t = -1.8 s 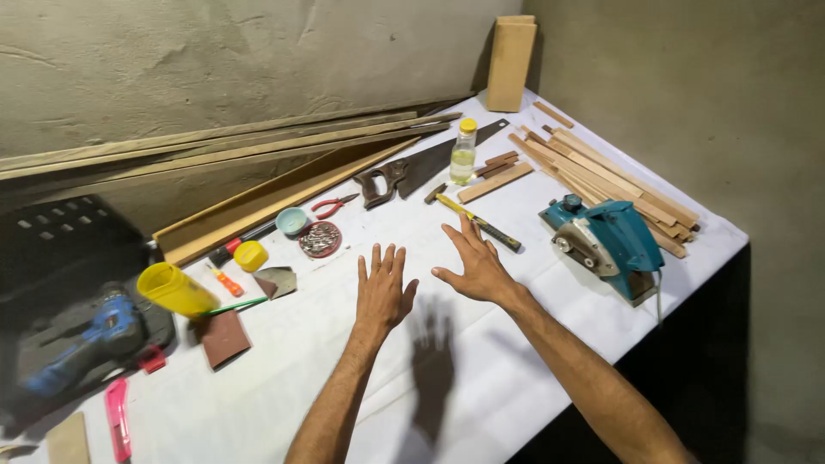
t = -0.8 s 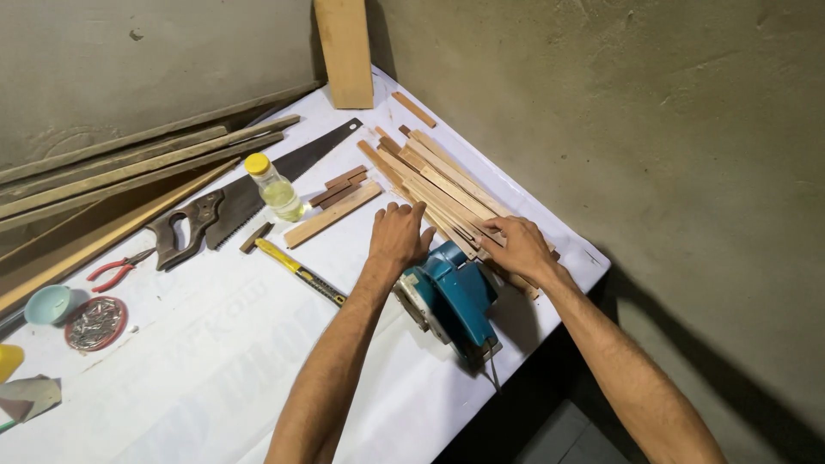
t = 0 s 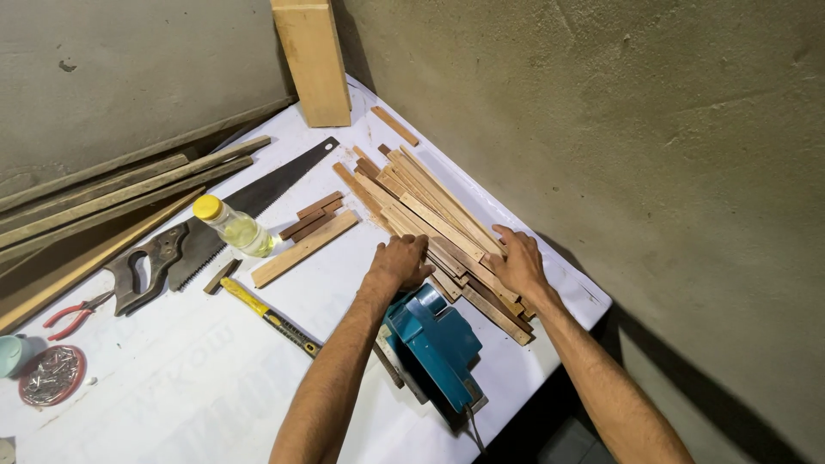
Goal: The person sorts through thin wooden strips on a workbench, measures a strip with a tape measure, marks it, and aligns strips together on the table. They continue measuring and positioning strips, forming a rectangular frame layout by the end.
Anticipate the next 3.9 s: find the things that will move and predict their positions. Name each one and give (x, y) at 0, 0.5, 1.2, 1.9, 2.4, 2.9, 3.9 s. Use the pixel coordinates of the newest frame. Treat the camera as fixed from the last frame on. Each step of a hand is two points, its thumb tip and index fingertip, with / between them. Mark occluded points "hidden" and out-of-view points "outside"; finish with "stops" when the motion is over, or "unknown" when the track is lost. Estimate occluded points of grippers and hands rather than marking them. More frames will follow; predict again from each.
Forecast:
thin light wooden strip: (454, 202) (444, 180) (236, 266) outside outside outside outside
left hand: (433, 270)/(421, 247) (427, 261)/(414, 232) (298, 293)/(286, 277) outside outside outside outside
right hand: (489, 258)/(496, 228) (506, 238)/(505, 233) (320, 329)/(325, 290) outside outside outside outside

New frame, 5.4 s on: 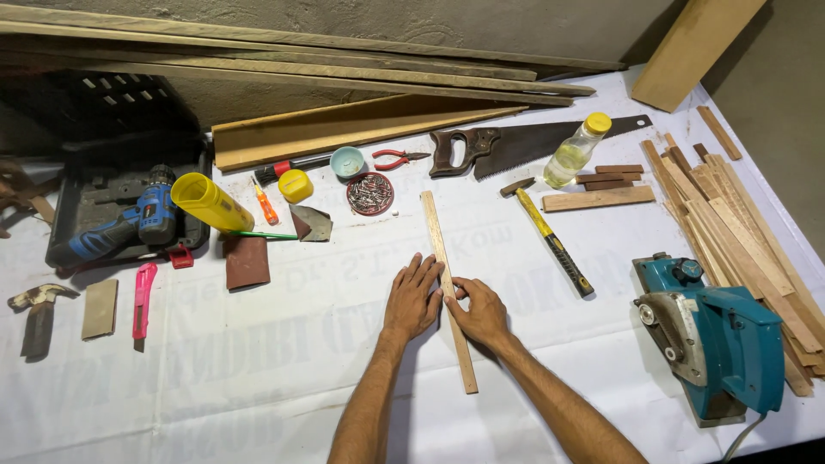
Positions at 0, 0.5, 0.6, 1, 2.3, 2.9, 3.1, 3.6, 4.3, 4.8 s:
thin light wooden strip: (449, 289) (439, 301) (424, 303) (401, 291) stops
left hand: (439, 291)/(439, 263) (418, 306)/(410, 277) (390, 312)/(380, 282) (239, 333)/(212, 307) outside outside outside outside outside outside
right hand: (447, 300)/(452, 282) (440, 307)/(447, 288) (422, 310)/(430, 290) (292, 347)/(293, 321) (8, 376)/(11, 338) outside outside outside outside outside

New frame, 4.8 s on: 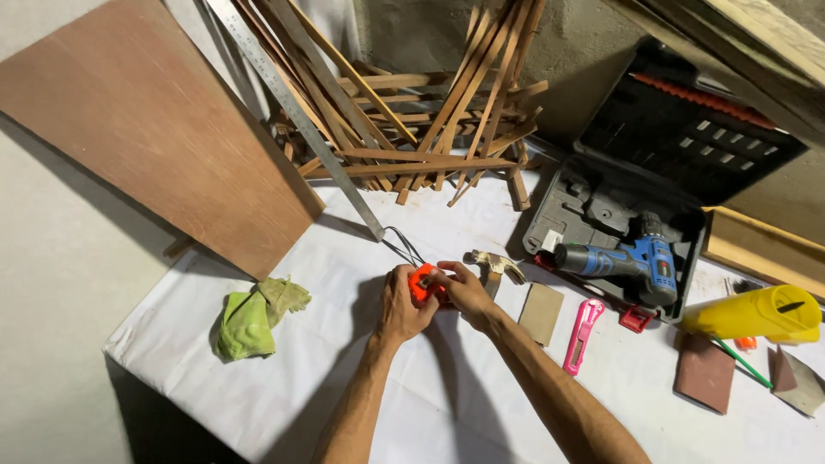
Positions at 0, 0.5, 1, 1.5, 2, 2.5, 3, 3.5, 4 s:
orange tape measure: (427, 284) (431, 290) (444, 284) (483, 293) (613, 345) outside outside outside outside
long steel square ruler: (286, 103) (287, 115) (269, 94) (440, 293) stops
left hand: (436, 295)/(415, 271) (379, 233)/(373, 240) (365, 237)/(361, 242) (446, 258)/(435, 240) (592, 313)/(604, 292) (804, 419)/(822, 407) outside outside outside
right hand: (435, 270)/(436, 267) (433, 273)/(427, 273) (452, 267)/(440, 274) (493, 277)/(483, 273) (635, 331)/(622, 326) outside/(820, 438) outside outside outside

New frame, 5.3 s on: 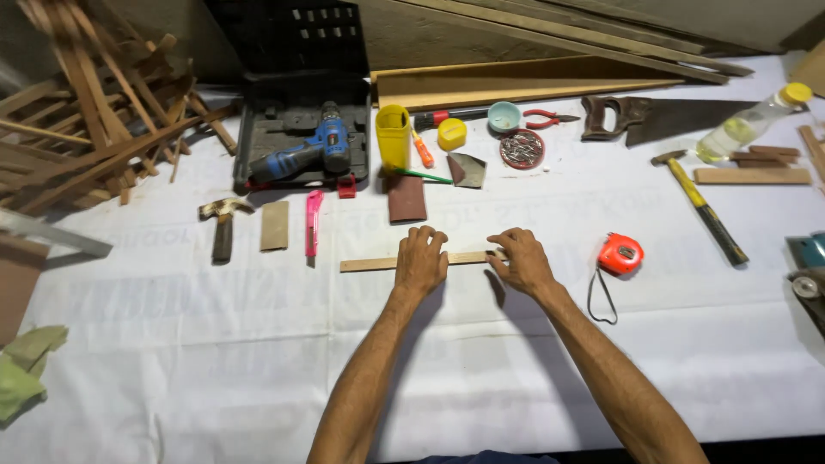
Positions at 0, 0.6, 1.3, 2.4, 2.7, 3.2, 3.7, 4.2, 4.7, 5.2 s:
orange tape measure: (620, 254) (632, 246) (638, 244) (488, 264) (464, 282) (447, 309) (429, 273) (434, 268) (453, 278) (555, 274)
left hand: (444, 255)/(444, 240) (588, 239)/(593, 226) (612, 226)/(610, 220) (465, 252)/(459, 261) (444, 270)/(456, 272) (425, 291)/(420, 302) (321, 267)/(316, 270) (310, 273)/(305, 275) (318, 268)/(316, 272) (428, 259)/(418, 260)
right hand: (489, 259)/(490, 242) (610, 256)/(640, 231) (614, 260)/(638, 230) (474, 282)/(466, 250) (457, 288)/(436, 270) (432, 302)/(417, 286) (407, 273)/(413, 273) (417, 261)/(422, 263) (433, 266)/(438, 272) (533, 269)/(532, 263)

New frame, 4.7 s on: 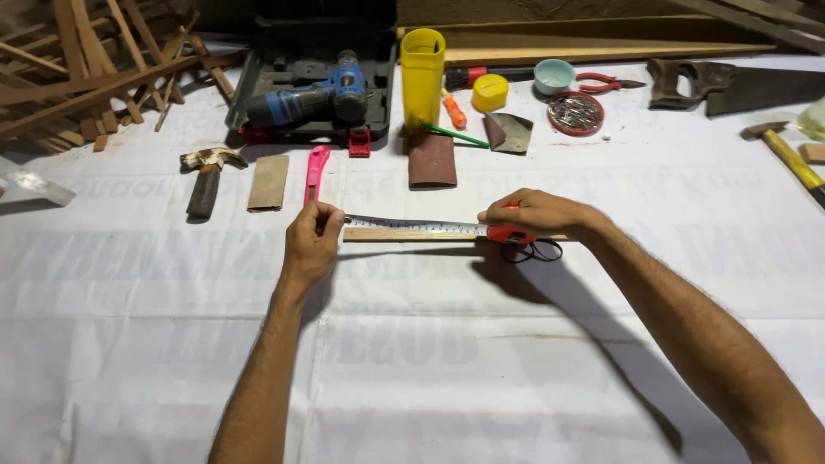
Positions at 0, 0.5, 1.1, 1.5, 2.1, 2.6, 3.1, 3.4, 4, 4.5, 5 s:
orange tape measure: (512, 227) (637, 217) (618, 212) (630, 216) (630, 221) (630, 219) (618, 216) (635, 192) (368, 197) (199, 234) (188, 239)
left hand: (344, 214)/(340, 221) (479, 207)/(464, 212) (492, 204)/(477, 209) (488, 209)/(476, 212) (483, 211)/(470, 215) (484, 205)/(472, 207) (477, 197)/(468, 197) (487, 171)/(477, 170) (339, 179)/(341, 182) (177, 222)/(162, 215) (179, 214)/(160, 203)
right hand: (483, 218)/(486, 232) (614, 219)/(606, 220) (599, 208)/(597, 216) (609, 214)/(615, 220) (613, 220)/(619, 223) (617, 219)/(622, 217) (607, 212)/(619, 208) (617, 189)/(623, 190) (351, 210)/(355, 159) (188, 242)/(194, 201) (234, 233)/(238, 212)

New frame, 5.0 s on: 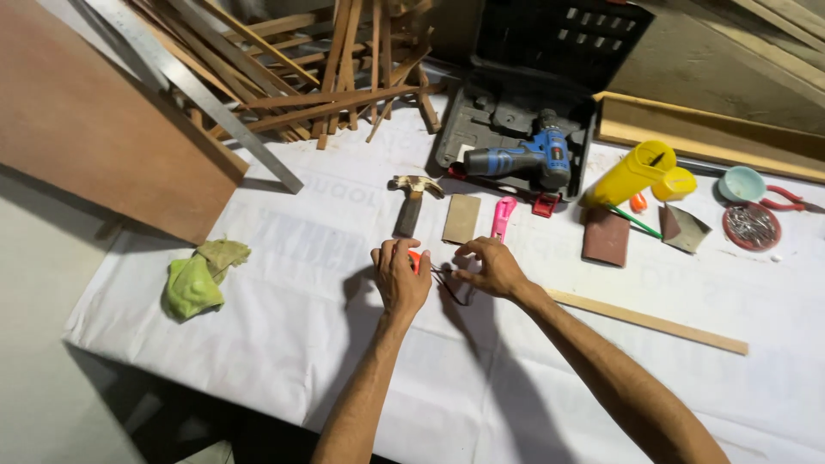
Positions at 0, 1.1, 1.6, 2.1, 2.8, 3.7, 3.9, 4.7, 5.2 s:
thin light wooden strip: (638, 320) (615, 319) (614, 304) (615, 296) (602, 287) stops
left hand: (428, 254)/(417, 243) (609, 328)/(606, 312) (629, 316)/(625, 300) (646, 311)/(641, 294) (764, 346)/(774, 323) outside outside outside outside
right hand: (455, 275)/(458, 256) (705, 362)/(699, 344) (744, 352)/(740, 338) (761, 344)/(756, 328) outside outside outside outside outside

